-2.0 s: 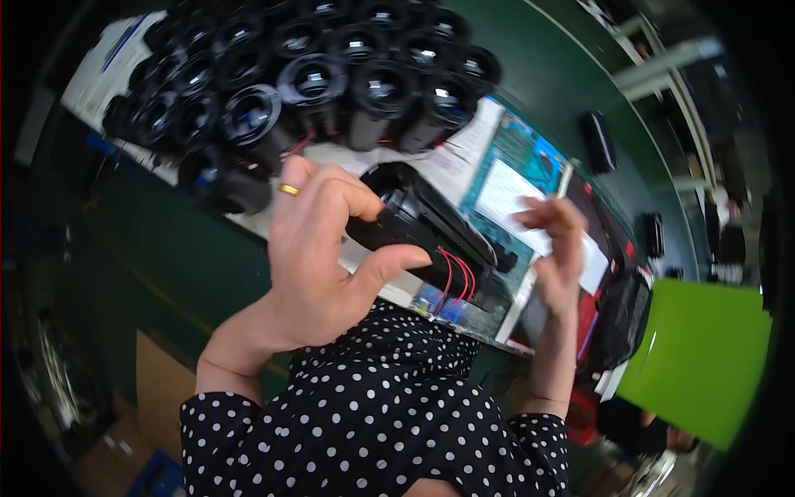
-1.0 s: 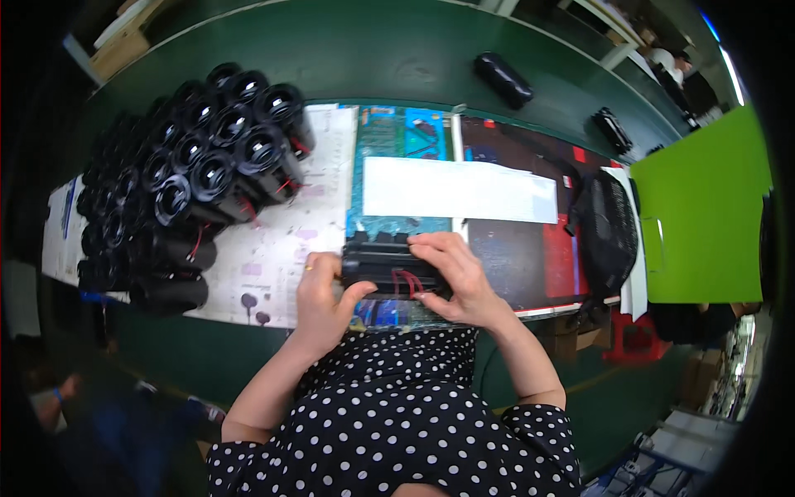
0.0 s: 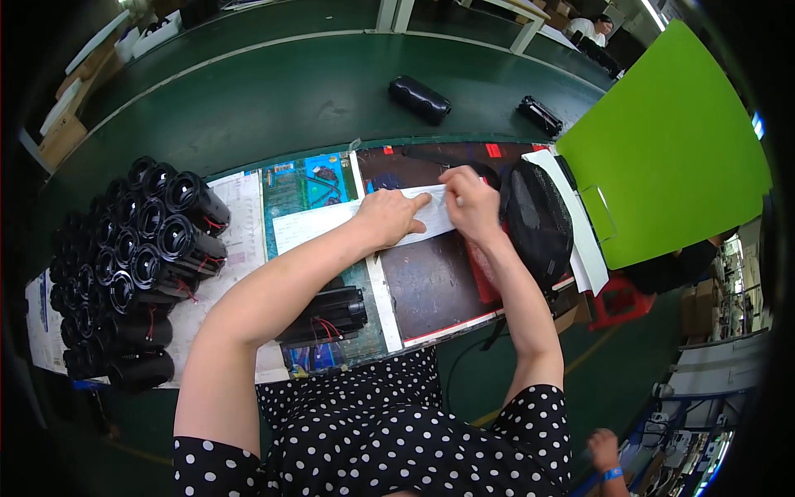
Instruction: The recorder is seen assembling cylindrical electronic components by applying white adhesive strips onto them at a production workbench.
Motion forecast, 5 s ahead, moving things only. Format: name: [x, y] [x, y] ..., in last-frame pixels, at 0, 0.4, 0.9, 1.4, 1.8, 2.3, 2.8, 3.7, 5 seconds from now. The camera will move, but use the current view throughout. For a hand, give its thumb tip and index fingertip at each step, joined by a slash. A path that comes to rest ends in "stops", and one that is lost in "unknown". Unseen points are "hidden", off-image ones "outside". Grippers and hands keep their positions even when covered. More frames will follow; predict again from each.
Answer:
black cylindrical speaker housing: [322, 316] [322, 316] [322, 316] [322, 316] [322, 316] [322, 313] [301, 319] [314, 317] [320, 313]
white adhesive strip: [442, 195] [413, 191] [362, 222] [320, 302] [320, 300] [320, 298] [295, 298] [319, 325] [325, 323]
left hand: [423, 230]/[427, 197] [388, 241]/[372, 202] [334, 243]/[323, 243] [288, 312]/[280, 314] [288, 315]/[283, 314] [290, 321]/[280, 297] [297, 332]/[282, 292] [289, 333]/[276, 334] [302, 339]/[289, 329]
right hand: [449, 188]/[450, 189] [437, 185]/[436, 182] [389, 217]/[389, 212] [352, 296]/[354, 294] [353, 295]/[354, 296] [354, 295]/[361, 280] [304, 304]/[292, 283] [347, 299]/[352, 295] [366, 328]/[364, 317]

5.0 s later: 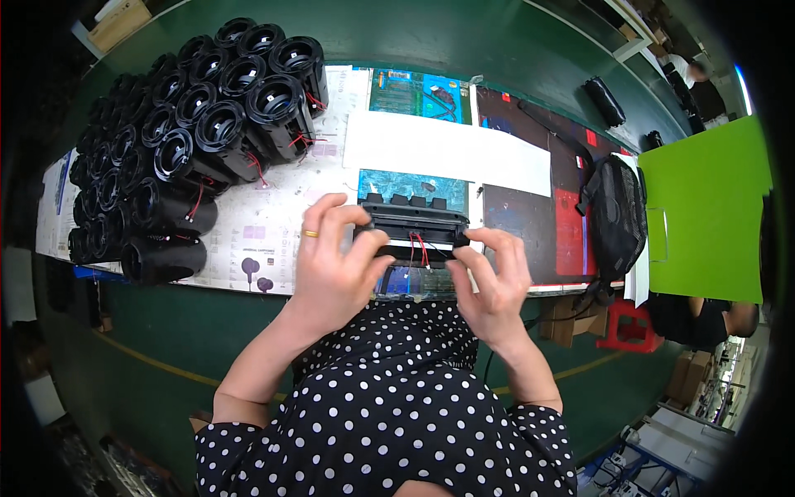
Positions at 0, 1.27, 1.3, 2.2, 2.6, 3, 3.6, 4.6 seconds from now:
black cylindrical speaker housing: [412, 232] [485, 48] [481, 48] [513, 62] stops
black cylindrical speaker housing: [281, 118] [286, 108] [285, 111] [411, 233] stops
white adhesive strip: hidden hidden hidden hidden hidden hidden [544, 141] [435, 157]
left hand: [380, 256]/[375, 241] [293, 124]/[284, 100] [293, 127]/[283, 105] [376, 238]/[355, 242] [354, 210]/[338, 205] [479, 172]/[487, 147] [488, 178]/[498, 145] [405, 167]/[397, 172]
right hand: [454, 262]/[461, 250] [495, 71]/[506, 57] [490, 73]/[501, 57] [454, 254]/[452, 211] [481, 230]/[477, 192] [510, 149]/[508, 139] [555, 137]/[557, 137] [467, 165]/[463, 163]

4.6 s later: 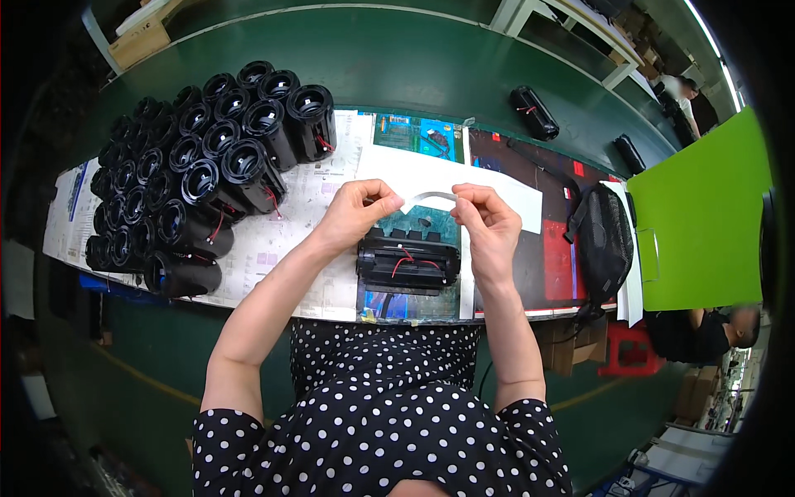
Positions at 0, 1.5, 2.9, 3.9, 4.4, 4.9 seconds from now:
white adhesive strip: [430, 195] [413, 250] [415, 247] [393, 219] [409, 297] [412, 272]
left hand: [403, 205]/[397, 209] [378, 253]/[372, 248] [377, 248]/[371, 242] [374, 242]/[368, 239] [377, 298]/[367, 294] [378, 268]/[365, 267]
right hand: [458, 201]/[454, 200] [443, 256]/[448, 254] [449, 243]/[449, 233] [404, 196]/[408, 191] [441, 297]/[442, 294] [445, 269]/[445, 266]

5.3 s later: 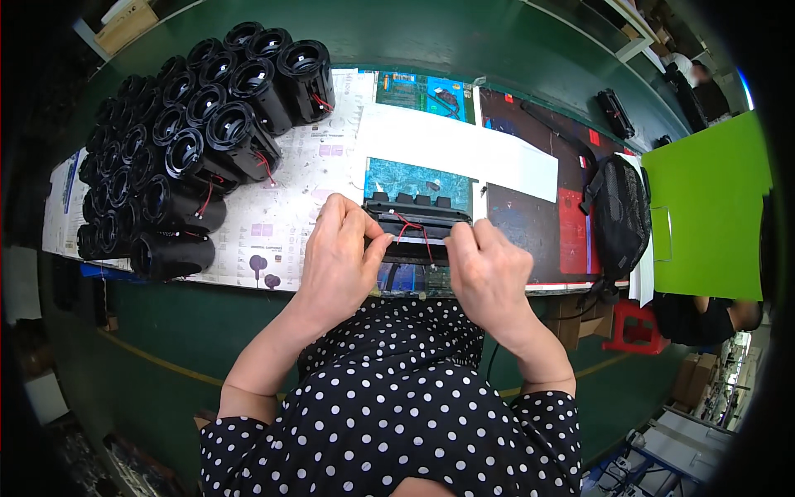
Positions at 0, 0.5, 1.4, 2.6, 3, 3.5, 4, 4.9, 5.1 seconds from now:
black cylindrical speaker housing: [415, 231] [420, 230] [424, 209] [598, 80] stops
black cylindrical speaker housing: [244, 140] [244, 140] [244, 140] [417, 232] stops
white adhesive strip: hidden hidden hidden hidden hidden hidden hidden [537, 144] [522, 131]
left hand: [384, 239]/[368, 236] [405, 255]/[410, 240] [354, 219]/[330, 202] [378, 234]/[368, 212] [373, 230]/[364, 207] [481, 177]/[493, 150] [485, 178]/[497, 143] [486, 183]/[494, 144] [484, 178]/[473, 154]
right hand: [463, 247]/[463, 244] [431, 253]/[435, 240] [461, 228]/[481, 208] [455, 261]/[452, 206] [454, 261]/[451, 208] [515, 152]/[510, 140] [513, 152]/[510, 142] [551, 133]/[552, 135] [546, 126]/[547, 127]

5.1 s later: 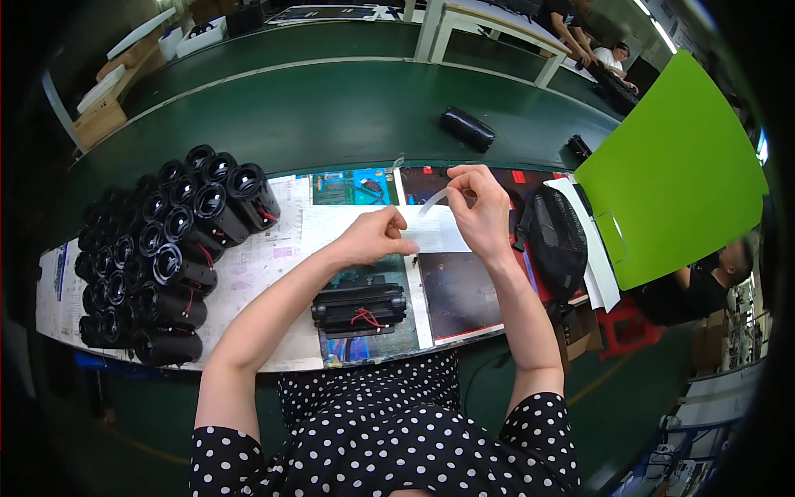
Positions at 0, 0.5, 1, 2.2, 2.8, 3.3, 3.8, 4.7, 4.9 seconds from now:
black cylindrical speaker housing: [359, 308] [359, 308] [359, 308] [359, 308] [336, 313] [356, 307] stops
white adhesive strip: [432, 200] [375, 230] [359, 293] [360, 295] [361, 296] [361, 297] [330, 259] [365, 315] [364, 315]
left hand: [414, 248]/[403, 229] [356, 252]/[348, 254] [327, 301]/[318, 300] [332, 306]/[323, 305] [335, 332]/[324, 288] [333, 306]/[324, 300] [316, 295]/[308, 295] [335, 315]/[323, 321] [335, 316]/[323, 323]
right hand: [452, 189]/[454, 189] [397, 230]/[395, 228] [391, 289]/[390, 288] [390, 294]/[394, 293] [344, 304]/[327, 280] [395, 295]/[391, 280] [355, 241]/[355, 236] [396, 309]/[397, 307] [396, 310]/[396, 308]

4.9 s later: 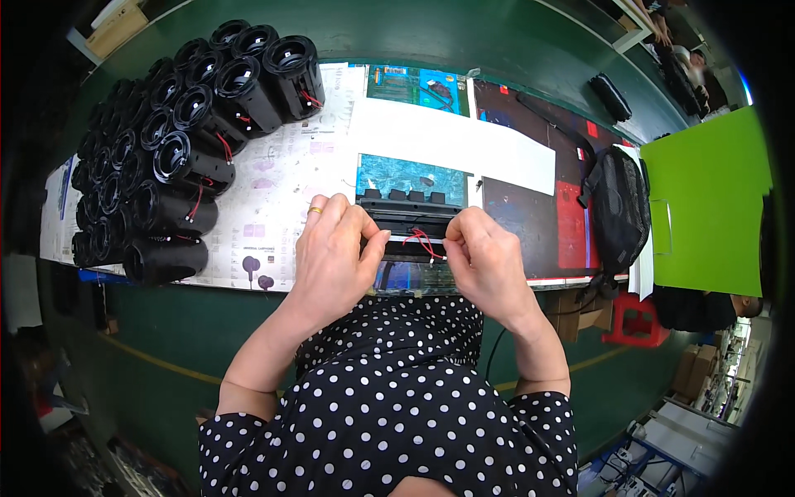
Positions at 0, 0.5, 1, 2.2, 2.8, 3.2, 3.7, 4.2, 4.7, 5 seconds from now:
black cylindrical speaker housing: [410, 226] [411, 226] [417, 226] [491, 41] [520, 54] stops
black cylindrical speaker housing: [165, 258] [165, 258] [165, 258] [168, 252] [415, 227] [412, 231] [406, 229] stops
left hand: [379, 233]/[364, 239] [371, 241]/[351, 236] [404, 251]/[405, 235] [167, 281]/[149, 266] [372, 205]/[350, 226] [381, 216]/[358, 233] [450, 167]/[447, 148] [479, 174]/[492, 139] stops
right hand: [453, 239]/[456, 237] [466, 247]/[470, 240] [427, 246]/[433, 235] [494, 61]/[506, 50] [446, 247]/[450, 193] [437, 258]/[442, 203] [513, 152]/[516, 130] [503, 141]/[500, 134] stops

